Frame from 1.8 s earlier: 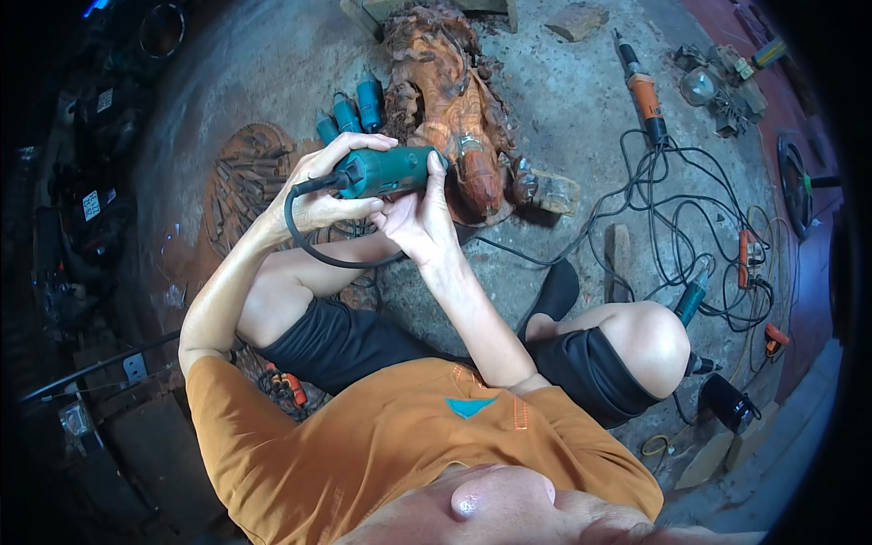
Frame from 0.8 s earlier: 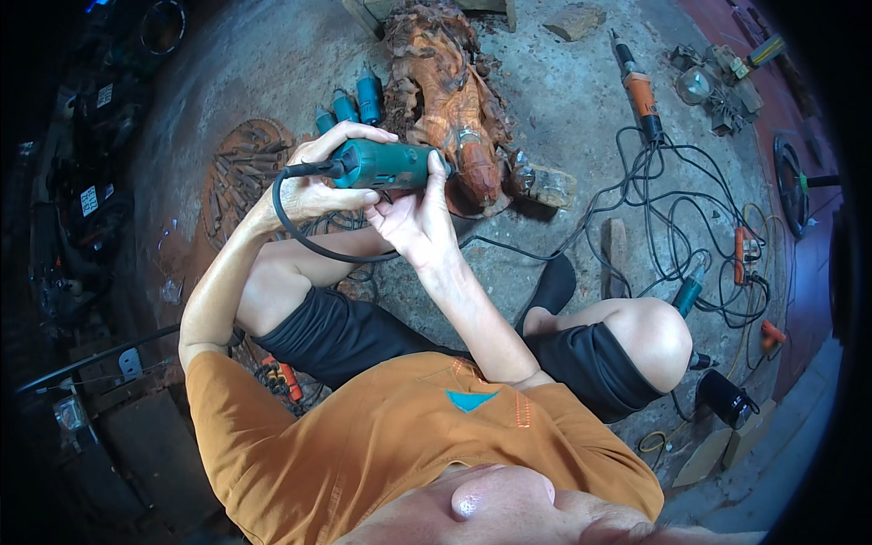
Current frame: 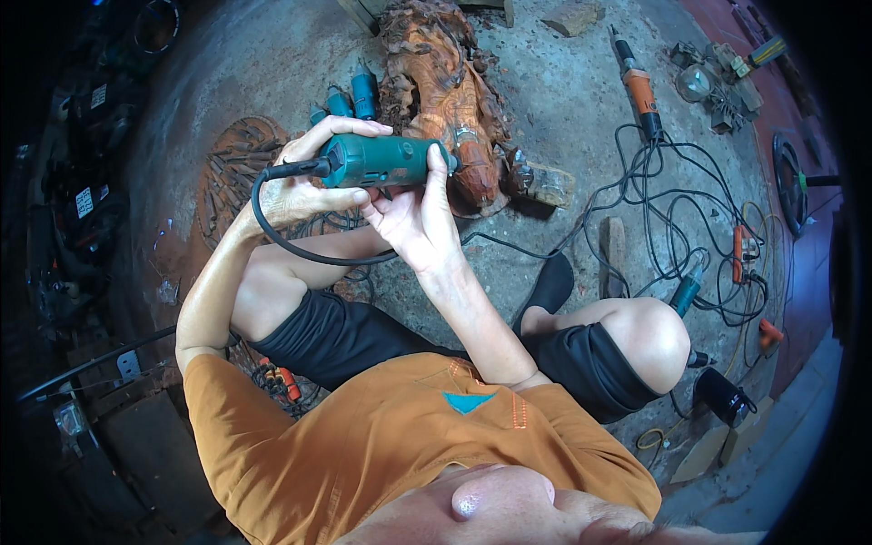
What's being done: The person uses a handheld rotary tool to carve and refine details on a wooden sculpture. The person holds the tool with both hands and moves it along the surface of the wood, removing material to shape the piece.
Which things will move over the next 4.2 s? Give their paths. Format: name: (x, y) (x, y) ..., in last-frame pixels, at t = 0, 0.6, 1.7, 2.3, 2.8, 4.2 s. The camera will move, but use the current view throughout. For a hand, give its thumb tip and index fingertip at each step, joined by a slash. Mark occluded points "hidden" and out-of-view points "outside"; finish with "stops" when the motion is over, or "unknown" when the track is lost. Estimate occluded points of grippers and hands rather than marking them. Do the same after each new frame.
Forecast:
teal corded rotary tool: (383, 161) (379, 164) (377, 160) (380, 163) (382, 162) (399, 150)
left hand: (369, 201)/(376, 132) (363, 202)/(374, 136) (361, 201)/(372, 133) (317, 169)/(336, 134) (358, 218)/(392, 131) (347, 162)/(410, 120)
right hand: (441, 148)/(388, 151) (436, 150)/(385, 154) (431, 146)/(387, 151) (428, 146)/(392, 147) (397, 154)/(375, 151) (416, 138)/(383, 135)

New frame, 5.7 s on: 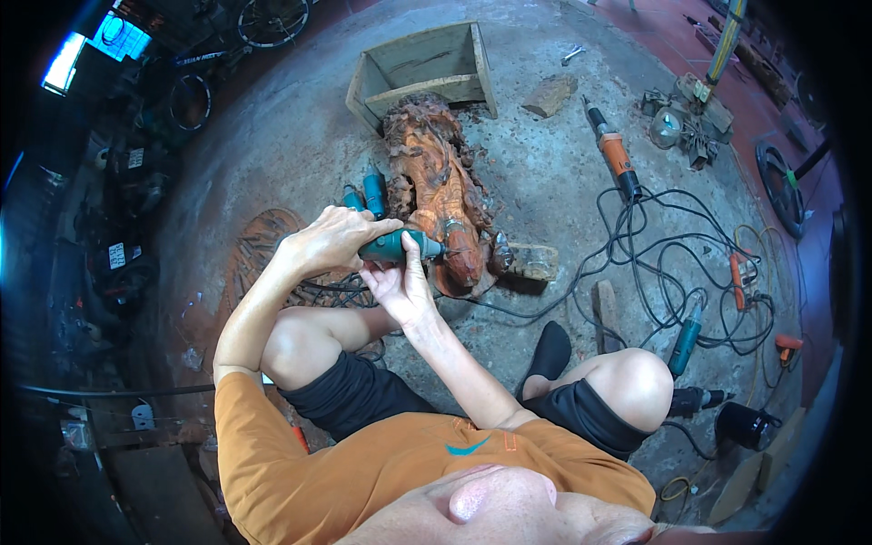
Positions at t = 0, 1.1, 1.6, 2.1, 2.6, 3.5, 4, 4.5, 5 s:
teal corded rotary tool: (391, 247) (388, 249) (383, 253) (378, 259) (382, 255) (388, 256) (386, 255) (386, 254) (375, 249)
left hand: (356, 266)/(399, 222) (355, 264)/(397, 223) (349, 267)/(394, 228) (343, 272)/(386, 234) (347, 268)/(390, 228) (355, 268)/(396, 229) (350, 268)/(394, 228) (354, 269)/(395, 229) (339, 270)/(374, 224)
right hand: (406, 234)/(382, 234) (402, 238)/(382, 237) (397, 242)/(377, 242) (391, 248)/(372, 247) (396, 242)/(373, 244) (406, 241)/(376, 241) (401, 240)/(378, 239) (402, 241)/(379, 241) (389, 236)/(362, 236)

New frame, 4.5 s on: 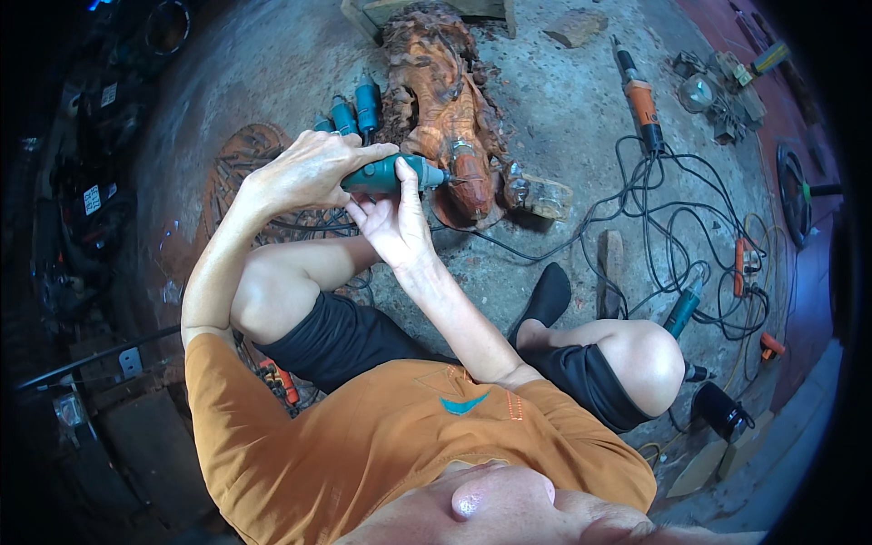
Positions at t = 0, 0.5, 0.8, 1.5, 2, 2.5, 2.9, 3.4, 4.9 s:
teal corded rotary tool: (383, 174) (370, 168) (370, 161) (380, 133) (383, 131) (383, 133) (384, 137) (385, 140) (387, 158)
left hand: (344, 192)/(396, 146) (325, 194)/(370, 139) (328, 183)/(371, 130) (354, 159)/(376, 108) (356, 156)/(380, 106) (355, 157)/(380, 107) (355, 163)/(381, 110) (353, 168)/(381, 113) (355, 188)/(387, 126)
right hand: (403, 160)/(374, 158) (388, 154)/(354, 153) (390, 144)/(356, 144) (401, 116)/(363, 116) (403, 115)/(364, 116) (402, 115)/(364, 116) (403, 118)/(363, 122) (404, 123)/(363, 127) (407, 137)/(370, 141)

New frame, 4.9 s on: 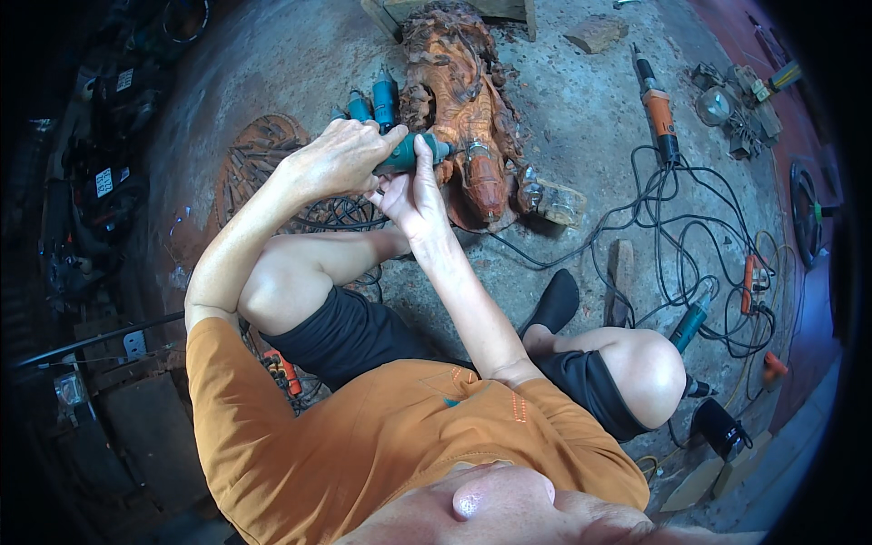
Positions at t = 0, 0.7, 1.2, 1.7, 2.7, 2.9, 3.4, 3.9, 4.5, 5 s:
teal corded rotary tool: (402, 155) (402, 155) (400, 157) (395, 136) (396, 129) (398, 129) (398, 128) (395, 130) (393, 134) (401, 126)
left hand: (369, 185)/(403, 123) (368, 187)/(402, 125) (369, 188)/(402, 127) (366, 164)/(393, 108) (368, 155)/(396, 103) (372, 154)/(399, 103) (370, 153)/(399, 102) (368, 157)/(397, 104) (364, 161)/(396, 106) (371, 154)/(403, 99)
right hand: (423, 136)/(385, 138) (424, 139)/(387, 140) (423, 138)/(384, 139) (416, 118)/(378, 117) (417, 109)/(380, 109) (417, 110)/(380, 111) (417, 110)/(380, 112) (415, 112)/(378, 114) (415, 115)/(377, 116) (420, 108)/(383, 110)

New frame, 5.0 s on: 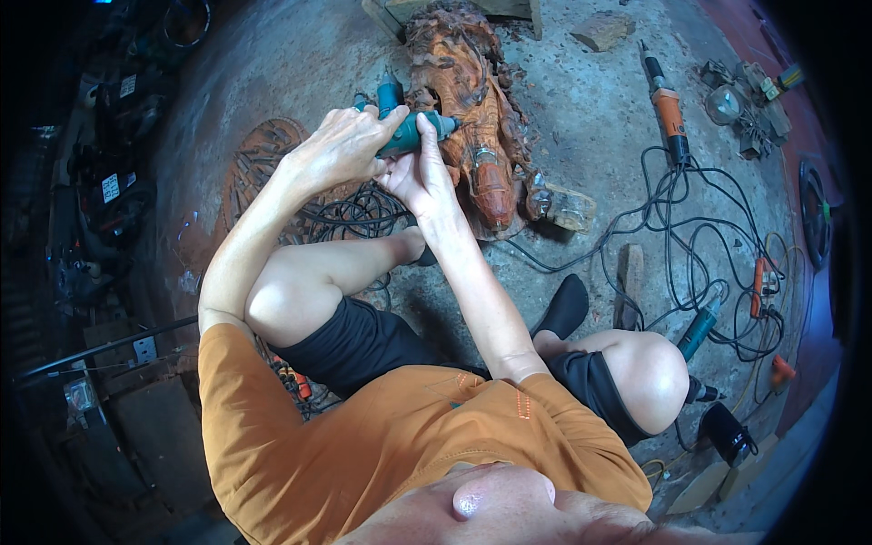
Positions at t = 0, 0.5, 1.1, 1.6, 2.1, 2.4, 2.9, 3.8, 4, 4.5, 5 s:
teal corded rotary tool: (405, 134) (406, 134) (401, 133) (400, 120) (404, 116) (402, 115) (403, 117) stops
left hand: (375, 163)/(406, 105) (378, 160)/(406, 105) (374, 161)/(403, 104) (370, 150)/(399, 90) (371, 141)/(407, 87) (371, 140)/(404, 87) (377, 140)/(407, 89) (373, 148)/(408, 92) (378, 145)/(412, 87) stops
right hand: (424, 115)/(387, 116) (425, 114)/(388, 114) (424, 112)/(385, 114) (424, 99)/(381, 104) (431, 99)/(385, 103) (429, 96)/(382, 102) (431, 99)/(385, 103) (434, 100)/(387, 103) (435, 96)/(390, 100) (438, 96)/(394, 100) (431, 103)/(391, 103)

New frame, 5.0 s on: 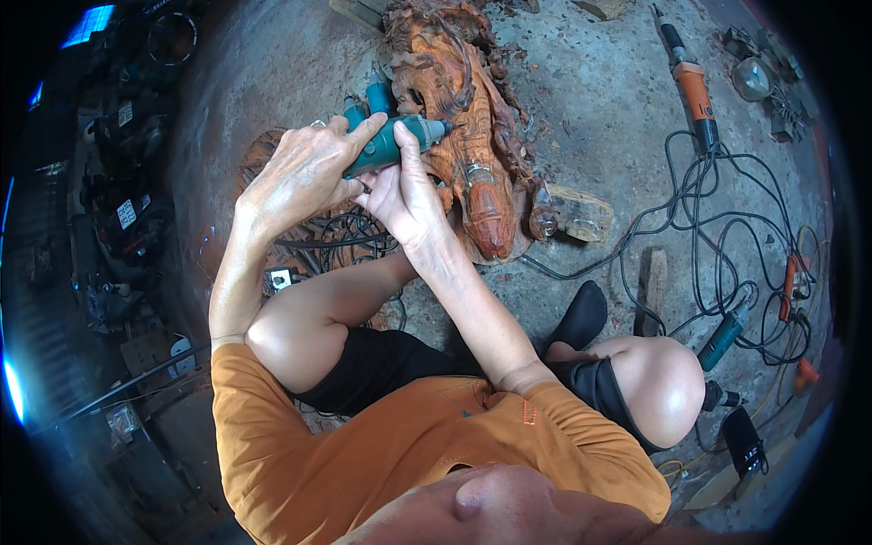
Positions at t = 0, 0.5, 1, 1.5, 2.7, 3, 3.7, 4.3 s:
teal corded rotary tool: (381, 144) (378, 151) (375, 154) (384, 136) (389, 143) (387, 146) (381, 145) (397, 130)
left hand: (348, 181)/(374, 113) (346, 188)/(374, 117) (347, 189)/(371, 121) (359, 171)/(380, 103) (359, 177)/(385, 109) (357, 183)/(384, 114) (353, 185)/(379, 114) (367, 162)/(400, 96)
right hand: (403, 123)/(364, 125) (405, 124)/(361, 129) (402, 127)/(357, 133) (412, 109)/(366, 119) (419, 116)/(369, 122) (416, 120)/(368, 126) (411, 121)/(363, 127) (428, 104)/(379, 109)

